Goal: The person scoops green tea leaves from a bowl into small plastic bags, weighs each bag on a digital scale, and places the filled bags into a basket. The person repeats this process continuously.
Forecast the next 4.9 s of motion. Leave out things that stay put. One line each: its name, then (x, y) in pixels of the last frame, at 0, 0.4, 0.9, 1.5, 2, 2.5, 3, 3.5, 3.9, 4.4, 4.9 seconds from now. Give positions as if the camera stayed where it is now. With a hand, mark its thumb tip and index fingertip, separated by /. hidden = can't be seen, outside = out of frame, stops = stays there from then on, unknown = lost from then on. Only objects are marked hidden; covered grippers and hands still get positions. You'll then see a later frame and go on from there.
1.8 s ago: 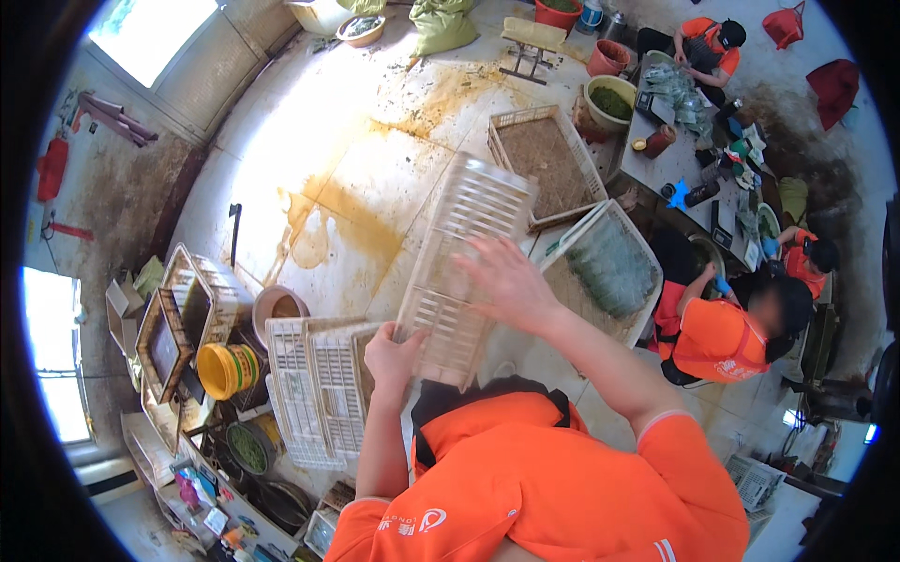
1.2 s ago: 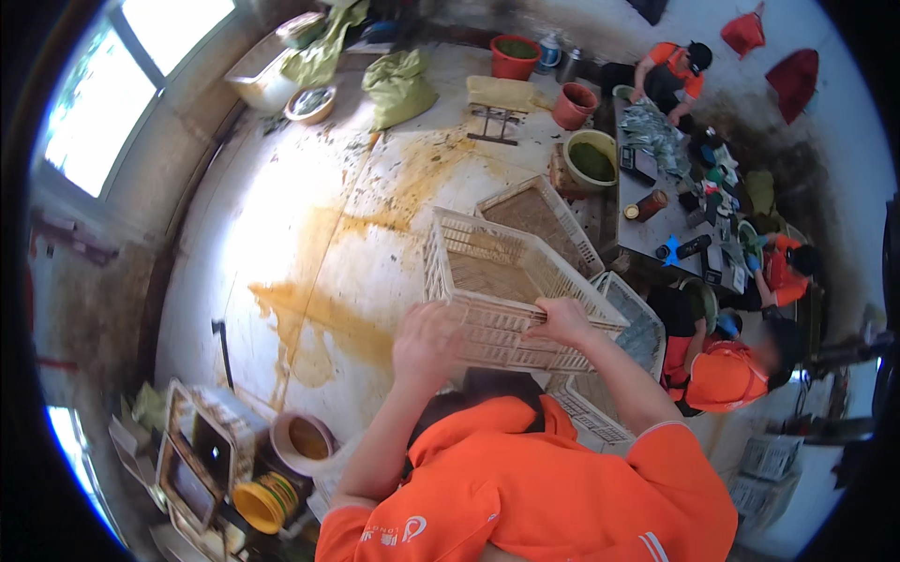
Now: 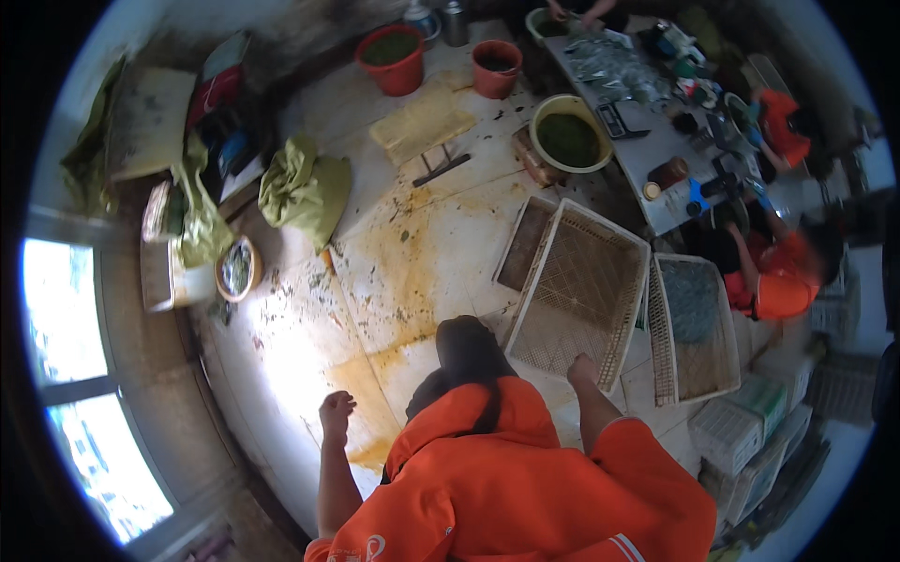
beige plastic crate: (579, 295) (591, 295) (598, 249) (599, 242) stops
left hand: (343, 394)/(346, 393) (376, 337)/(376, 340) (384, 177)/(385, 180) (456, 75)/(456, 78) (480, 96)/(478, 101) (449, 152)/(443, 156) (458, 171)/(453, 177) (471, 151)/(466, 157) (462, 132)/(456, 138) (468, 146)/(465, 152) (487, 152)/(485, 158)
right hand: (576, 362)/(578, 362) (550, 314)/(554, 316) (556, 195)/(556, 201) (562, 224)/(560, 229) (568, 225)/(566, 230) (582, 187)/(607, 202) (595, 191)/(622, 198) (599, 200)/(626, 210) stops

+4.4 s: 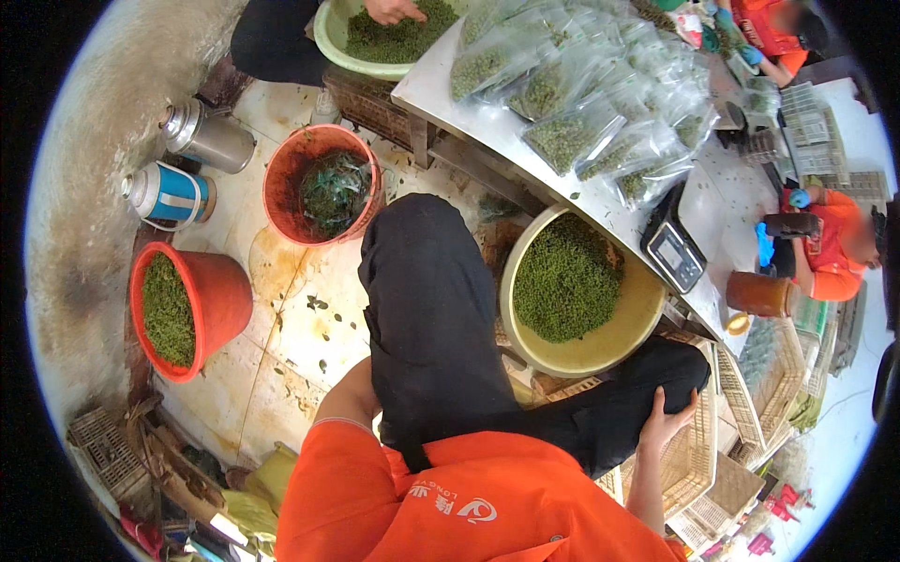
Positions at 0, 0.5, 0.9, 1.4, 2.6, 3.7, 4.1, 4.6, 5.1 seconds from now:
small clear bag of tea leaves: (496, 208) (496, 208) (496, 208) hidden (492, 230) (604, 208) (725, 210) (703, 222) (703, 222)
left hand: (396, 367)/(397, 371) (415, 320)/(417, 324) (360, 302)/(368, 302) (491, 221)/(493, 215) (533, 223)/(533, 220) (598, 194)/(590, 164) (720, 230)/(729, 219) (657, 226)/(666, 222) (547, 316)/(566, 295)
right hand: (663, 391)/(697, 390) (664, 390)/(699, 389) (668, 390)/(702, 386) (673, 401)/(708, 397) (679, 388)/(712, 385) (652, 386)/(685, 383) (643, 382)/(673, 380) stops

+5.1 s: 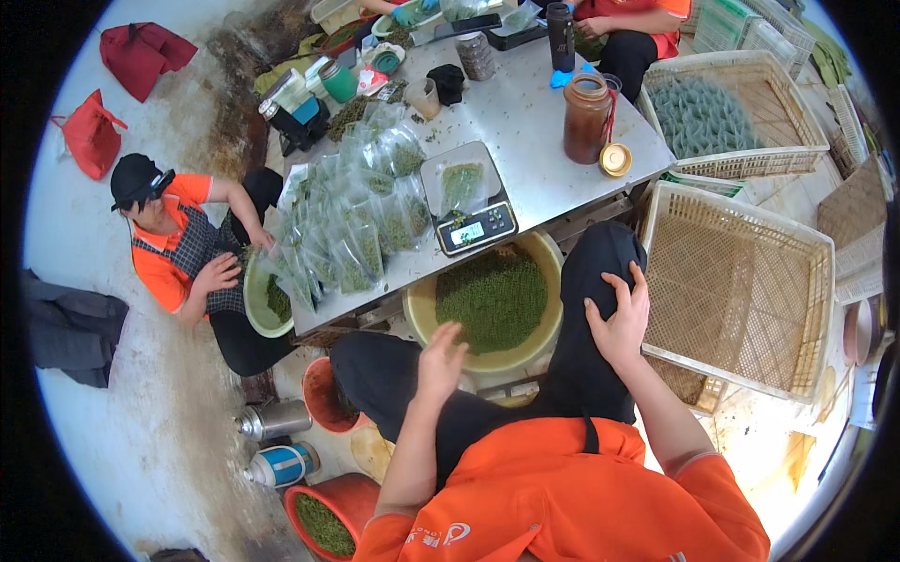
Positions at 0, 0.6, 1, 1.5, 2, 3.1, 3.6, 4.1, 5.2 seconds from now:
small clear bag of tea leaves: (461, 184) (461, 184) (461, 184) (458, 181) (462, 183) (462, 183) (462, 183) (463, 183) (457, 216)
left hand: (461, 346)/(456, 325) (478, 273)/(465, 242) (469, 244)/(462, 216) (476, 226)/(471, 197) (475, 322)/(471, 313) (462, 223)/(460, 218) (461, 270)/(452, 247) (465, 237)/(456, 205) (449, 237)/(449, 216)
right hand: (591, 304)/(609, 276) (603, 323)/(614, 303) (525, 236)/(518, 217) (495, 216)/(485, 205) (508, 187)/(503, 177) (500, 176)/(497, 171) (503, 181)/(498, 175) (477, 220)/(476, 212) (474, 229)/(472, 220)

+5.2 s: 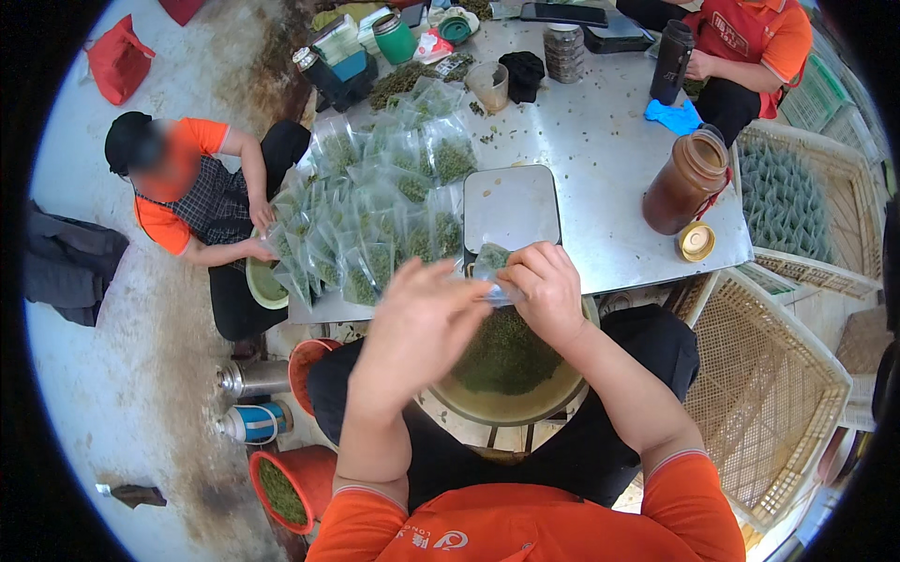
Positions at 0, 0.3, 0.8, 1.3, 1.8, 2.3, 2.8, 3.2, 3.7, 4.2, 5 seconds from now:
small clear bag of tea leaves: (492, 271) (487, 276) (556, 295) hidden hidden hidden hidden hidden hidden hidden hidden
small clear bag of tea leaves: (446, 228) (438, 234) (455, 180) (500, 231) stops
left hand: (476, 302)/(482, 274) (431, 210)/(433, 204) (444, 223)/(422, 179) (484, 386)/(483, 366) (484, 356)/(484, 339) (489, 342)/(484, 337) (495, 347)/(496, 346) (475, 356)/(476, 352) (513, 362)/(512, 356) (525, 373)/(526, 372) (455, 311)/(452, 300)
right hand: (508, 284)/(509, 276) (503, 287)/(506, 285) (580, 317)/(588, 319) (684, 378)/(685, 385) (692, 287)/(698, 276) (560, 232)/(557, 219) (563, 235)/(560, 224) (560, 244)/(556, 232) stops

